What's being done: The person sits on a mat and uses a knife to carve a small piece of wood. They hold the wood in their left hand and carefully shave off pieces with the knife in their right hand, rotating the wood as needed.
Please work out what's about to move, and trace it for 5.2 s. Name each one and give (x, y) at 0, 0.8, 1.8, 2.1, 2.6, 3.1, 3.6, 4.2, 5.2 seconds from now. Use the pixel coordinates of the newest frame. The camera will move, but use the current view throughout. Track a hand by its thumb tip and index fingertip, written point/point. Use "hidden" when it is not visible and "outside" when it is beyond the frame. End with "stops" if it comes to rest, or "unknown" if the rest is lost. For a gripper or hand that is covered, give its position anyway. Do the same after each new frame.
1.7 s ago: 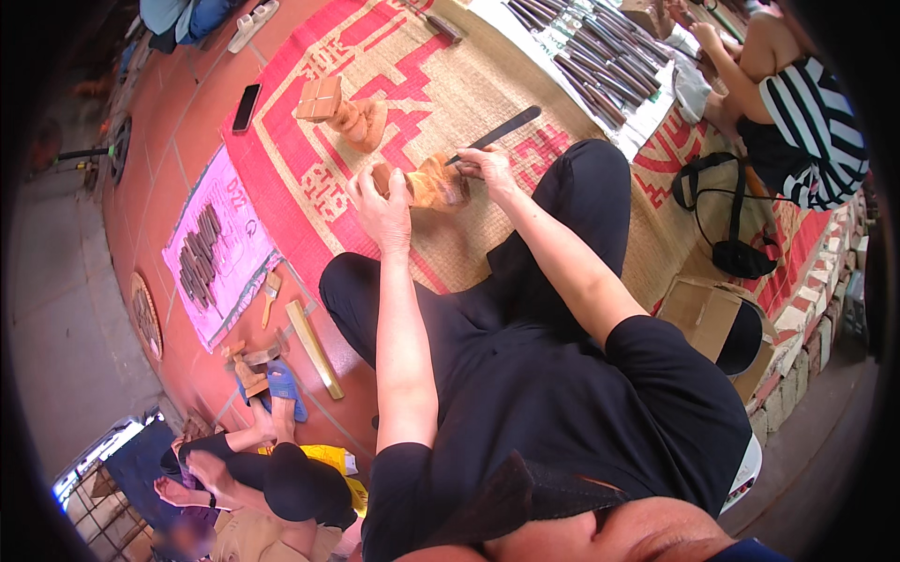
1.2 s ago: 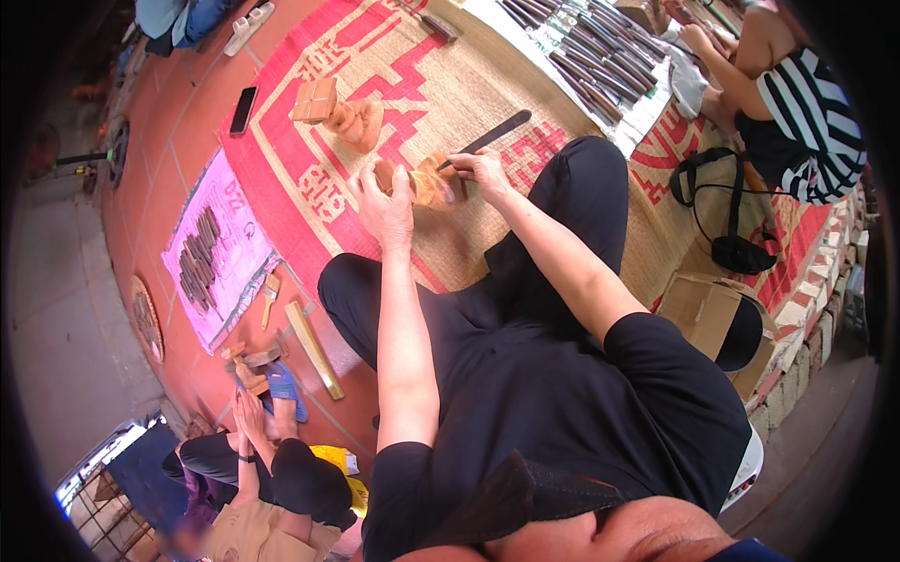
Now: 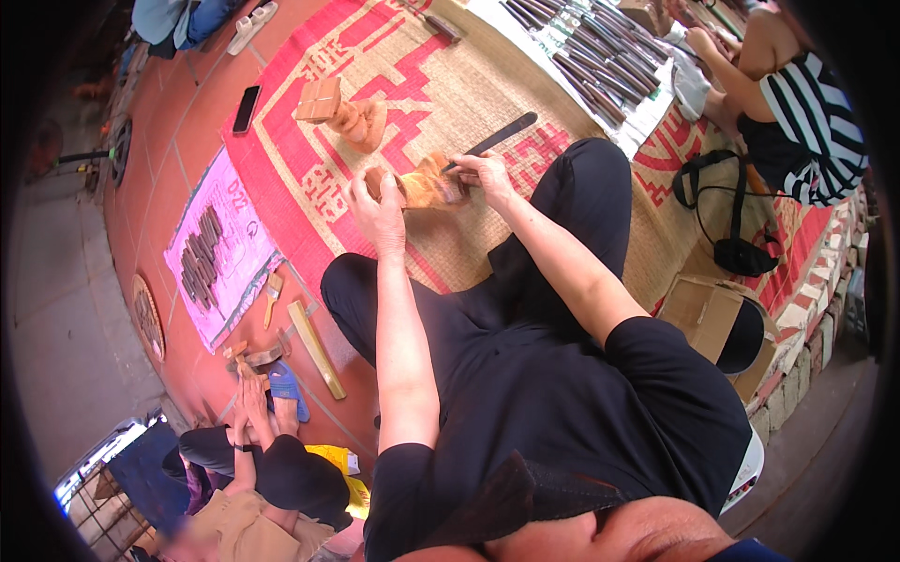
carved wooden figurine: (418, 187) (422, 184) (428, 177) (429, 177) (429, 183) (430, 185) (436, 183) stops
long flat dark carving knife: (491, 140) (487, 139) (510, 125) (508, 130) (507, 131) (483, 125) (497, 127) (483, 125) (507, 128)
left hand: (389, 175)/(368, 170) (396, 171)/(374, 166) (413, 163)/(389, 157) (412, 166)/(387, 159) (413, 174)/(391, 162) (414, 176)/(392, 163) (422, 174)/(400, 160) (426, 177)/(402, 162) (436, 178)/(412, 158)
right hand: (456, 157)/(462, 157) (453, 154)/(460, 158) (483, 132)/(478, 134) (475, 137)/(478, 140) (472, 140)/(476, 142) (453, 147)/(463, 146) (467, 140)/(472, 139) (455, 149)/(459, 145) (476, 140)/(480, 142)

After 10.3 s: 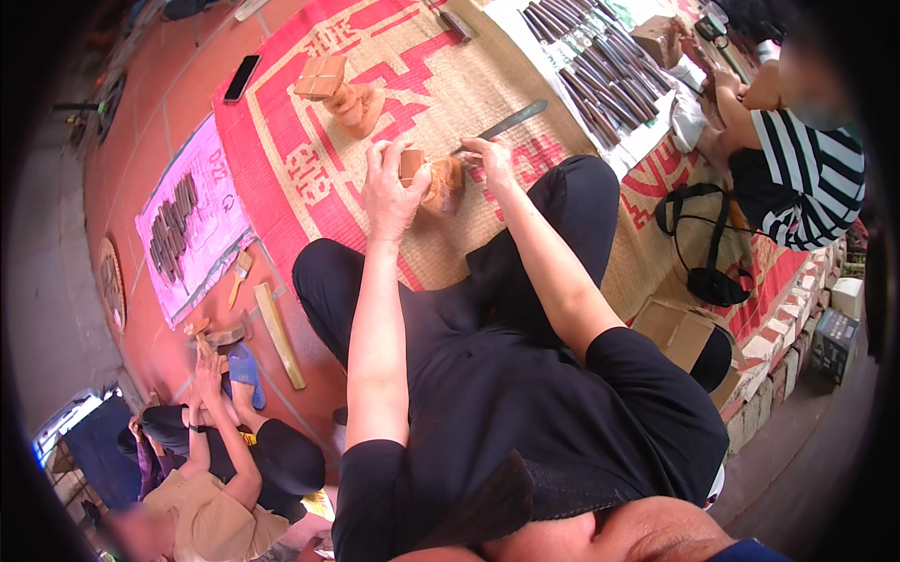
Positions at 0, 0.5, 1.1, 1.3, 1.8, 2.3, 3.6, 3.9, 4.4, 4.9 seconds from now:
right hand: (468, 141)/(468, 140) (456, 146)/(458, 147) (463, 139)/(462, 138) (460, 141)/(461, 140) (464, 142)/(467, 143) (452, 146)/(453, 146) (468, 143)/(470, 152) (643, 93)/(649, 90) (693, 104)/(705, 107) (706, 97)/(711, 106)

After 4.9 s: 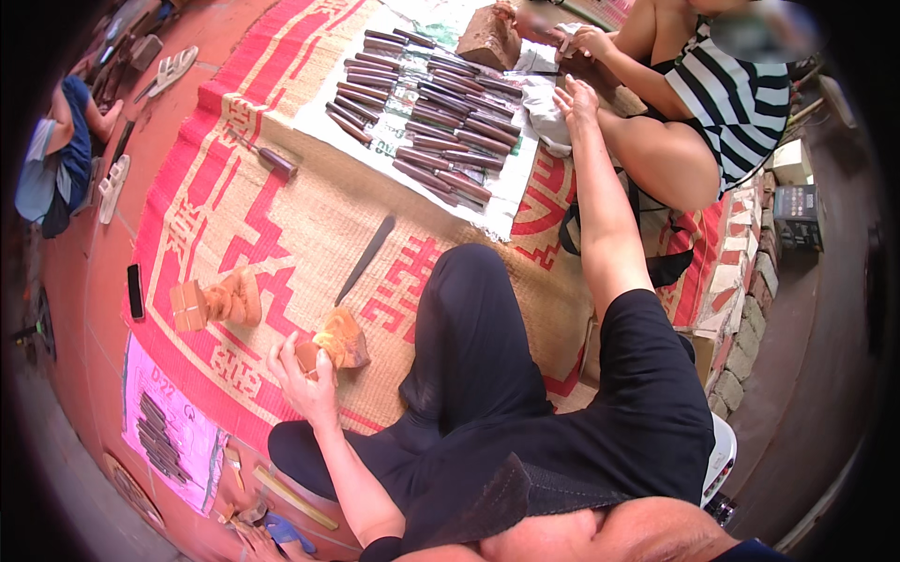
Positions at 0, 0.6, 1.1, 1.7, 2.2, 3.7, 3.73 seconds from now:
small brown piece of sandpaper: hidden (575, 54) (393, 202) (330, 288) stops
left hand: (319, 354)/(293, 337) (324, 373)/(294, 353) (311, 349)/(286, 343) (312, 342)/(287, 341) (309, 353)/(287, 351) (348, 368)/(317, 365) (346, 369)/(315, 366)
right hand: (565, 75)/(574, 79) (573, 47)/(574, 47) (402, 218)/(400, 207) (333, 295)/(345, 290) (334, 290)/(341, 287) (329, 292)/(339, 282) (327, 295)/(338, 285)

